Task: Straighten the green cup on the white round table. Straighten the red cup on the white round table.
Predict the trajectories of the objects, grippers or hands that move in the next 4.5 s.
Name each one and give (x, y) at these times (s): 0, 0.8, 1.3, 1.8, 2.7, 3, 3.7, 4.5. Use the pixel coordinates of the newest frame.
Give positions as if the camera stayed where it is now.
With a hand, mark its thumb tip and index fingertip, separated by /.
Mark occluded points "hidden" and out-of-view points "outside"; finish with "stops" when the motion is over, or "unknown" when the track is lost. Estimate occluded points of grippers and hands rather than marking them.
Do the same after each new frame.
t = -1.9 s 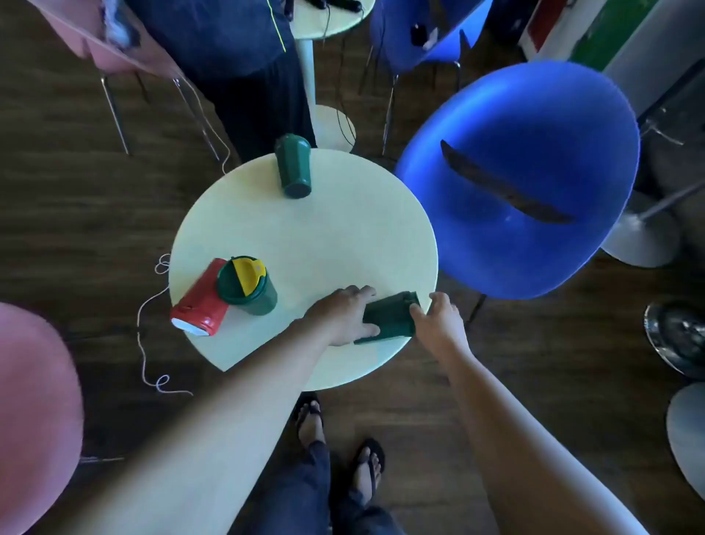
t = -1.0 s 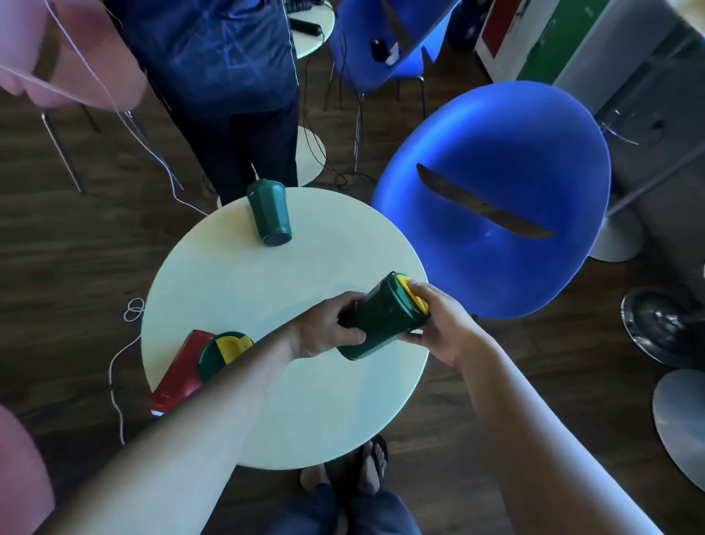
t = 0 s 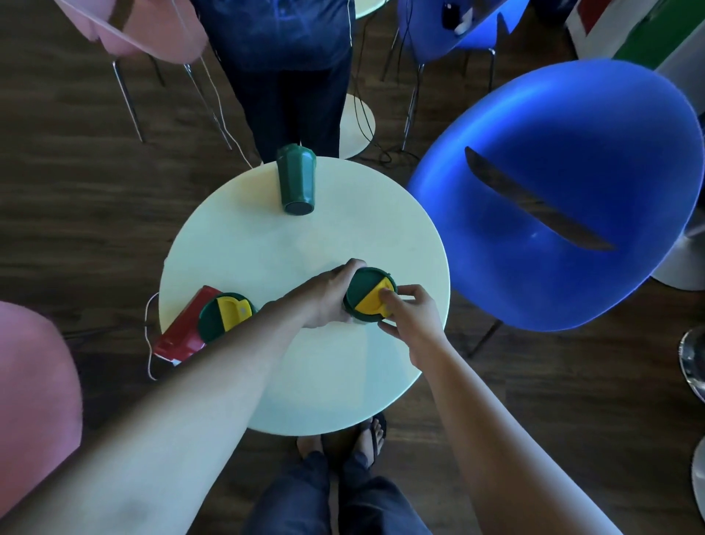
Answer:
green cup with yellow lid flap: (369, 296) (341, 302) (341, 302) (341, 302) (357, 296) (358, 297) stops
green cup with yellow lid flap: (226, 315) (226, 315) (240, 310) (255, 305) (304, 292) (304, 294) stops
left hand: (352, 315)/(355, 266) (303, 279)/(314, 239) unknown
right hand: (384, 291)/(391, 292) (339, 259)/(348, 253) (247, 314)/(251, 335) (270, 286)/(264, 295) (372, 292)/(377, 277) (374, 293)/(380, 280) (374, 291)/(383, 277) (186, 359)/(201, 335)

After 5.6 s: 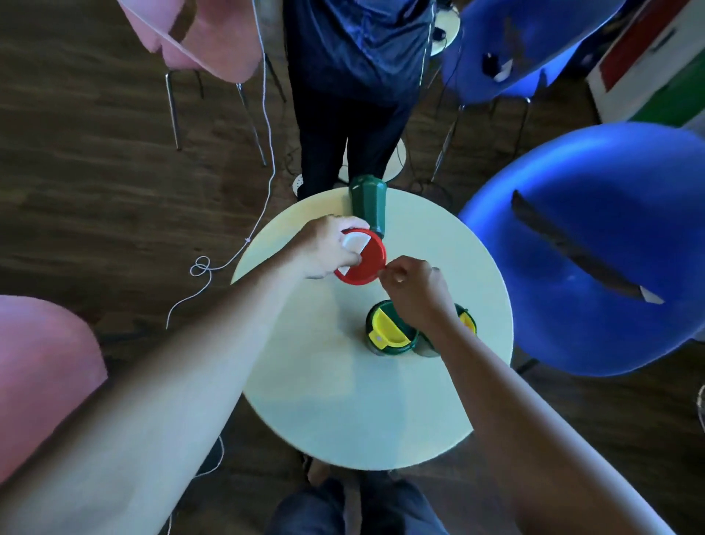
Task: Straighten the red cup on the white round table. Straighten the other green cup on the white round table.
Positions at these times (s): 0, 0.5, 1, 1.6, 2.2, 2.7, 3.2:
green cup with yellow lid flap: (368, 203) (368, 203) (368, 203) (368, 203) (368, 203) (371, 207) (420, 193)
right hand: (384, 273)/(383, 276) (427, 261)/(424, 263) (425, 269)/(426, 272) (427, 272)/(424, 273) (423, 222)/(416, 230) (393, 213)/(382, 214) (456, 160)/(431, 181)

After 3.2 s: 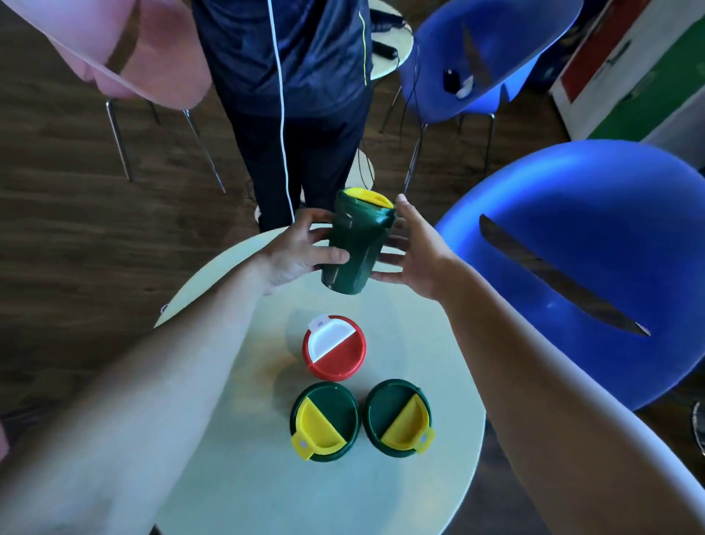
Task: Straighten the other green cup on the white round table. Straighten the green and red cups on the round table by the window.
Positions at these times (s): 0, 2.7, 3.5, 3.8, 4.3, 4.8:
green cup with yellow lid flap: (357, 240) (407, 353) hidden hidden hidden hidden
left hand: (348, 263)/(341, 227) (450, 288)/(449, 263) outside outside unknown
right hand: (394, 202)/(370, 226) (512, 321)/(515, 312) outside unknown

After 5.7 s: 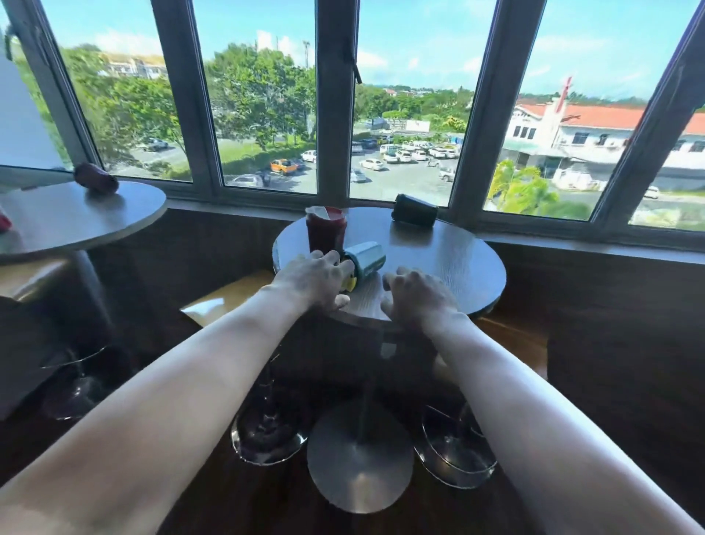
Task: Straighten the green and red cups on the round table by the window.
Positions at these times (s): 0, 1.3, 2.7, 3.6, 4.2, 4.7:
green cup with yellow lid flap: (362, 264) (428, 244) (441, 221) (425, 237) (430, 242) (429, 244)
red cup with white lid flap: (326, 232) (326, 232) (326, 232) (379, 234) (388, 241) (384, 243)
left hand: (348, 297)/(346, 268) (447, 228)/(441, 208) (354, 197)/(350, 188) (393, 232)/(375, 205) (411, 232)/(386, 212) (403, 242)/(380, 207)
right hand: (382, 296)/(387, 284) (430, 252)/(445, 229) (395, 214)/(396, 210) (426, 222)/(434, 208) (430, 237)/(444, 219) (431, 240)/(444, 220)

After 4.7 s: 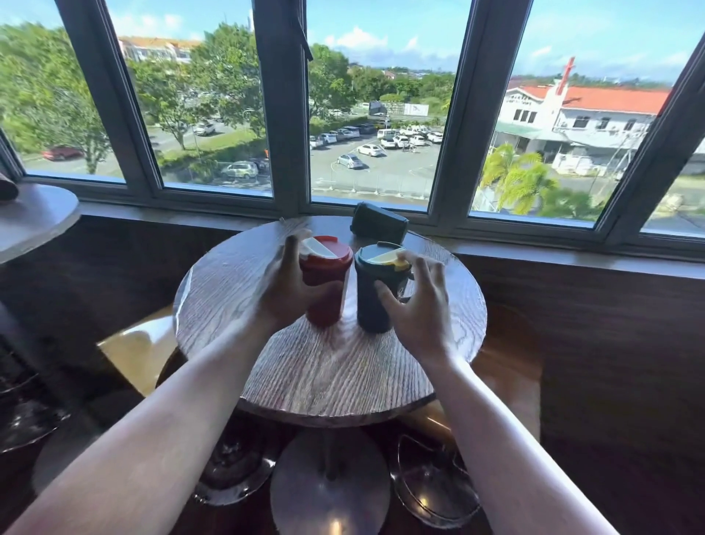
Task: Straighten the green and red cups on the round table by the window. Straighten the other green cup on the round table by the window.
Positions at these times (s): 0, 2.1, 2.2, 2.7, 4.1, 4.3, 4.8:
green cup with yellow lid flap: (379, 224) (367, 220) (365, 219) (361, 234) (358, 245) stops
left hand: (340, 287)/(309, 236) (344, 201)/(347, 207) (351, 193)/(351, 198) (357, 214)/(355, 210) (354, 227)/(352, 223) (349, 212)/(345, 213) (236, 221)/(234, 213)
right hand: (376, 287)/(397, 257) (380, 233)/(389, 216) (375, 239)/(386, 215) (382, 229)/(378, 226) (384, 230)/(378, 230) (385, 217)/(383, 217) (259, 184)/(262, 185)

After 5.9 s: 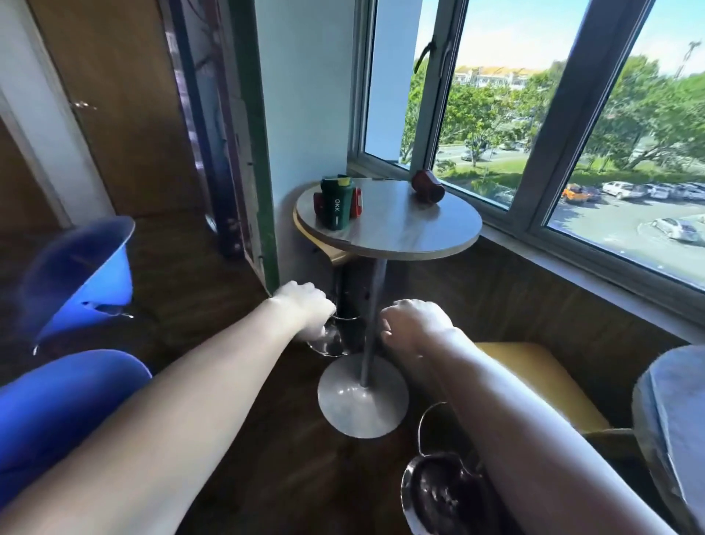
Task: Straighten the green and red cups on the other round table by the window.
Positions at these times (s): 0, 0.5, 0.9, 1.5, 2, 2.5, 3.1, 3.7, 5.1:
green OKK cup with yellow lid flap: (336, 202) (336, 202) (337, 206) (352, 191) (398, 188) (396, 188) (393, 174) (383, 180) (395, 191)
red OKK cup with white lid flap: (355, 203) (355, 203) (355, 203) (355, 203) (355, 203) (355, 203) (339, 202) (356, 178) (372, 183)
left hand: (320, 322)/(321, 317) (325, 226)/(322, 223) (332, 189)/(325, 171) (347, 172)/(351, 162) (396, 179)/(400, 162) (397, 183)/(398, 166) (353, 205)/(367, 186) (356, 182)/(357, 162) (373, 179)/(379, 167)
right hand: (387, 332)/(388, 331) (367, 233)/(370, 231) (350, 195)/(354, 183) (356, 172)/(363, 161) (403, 172)/(412, 166) (402, 179)/(409, 171) (369, 183)/(370, 182) (377, 169)/(378, 167) (393, 184)/(403, 173)

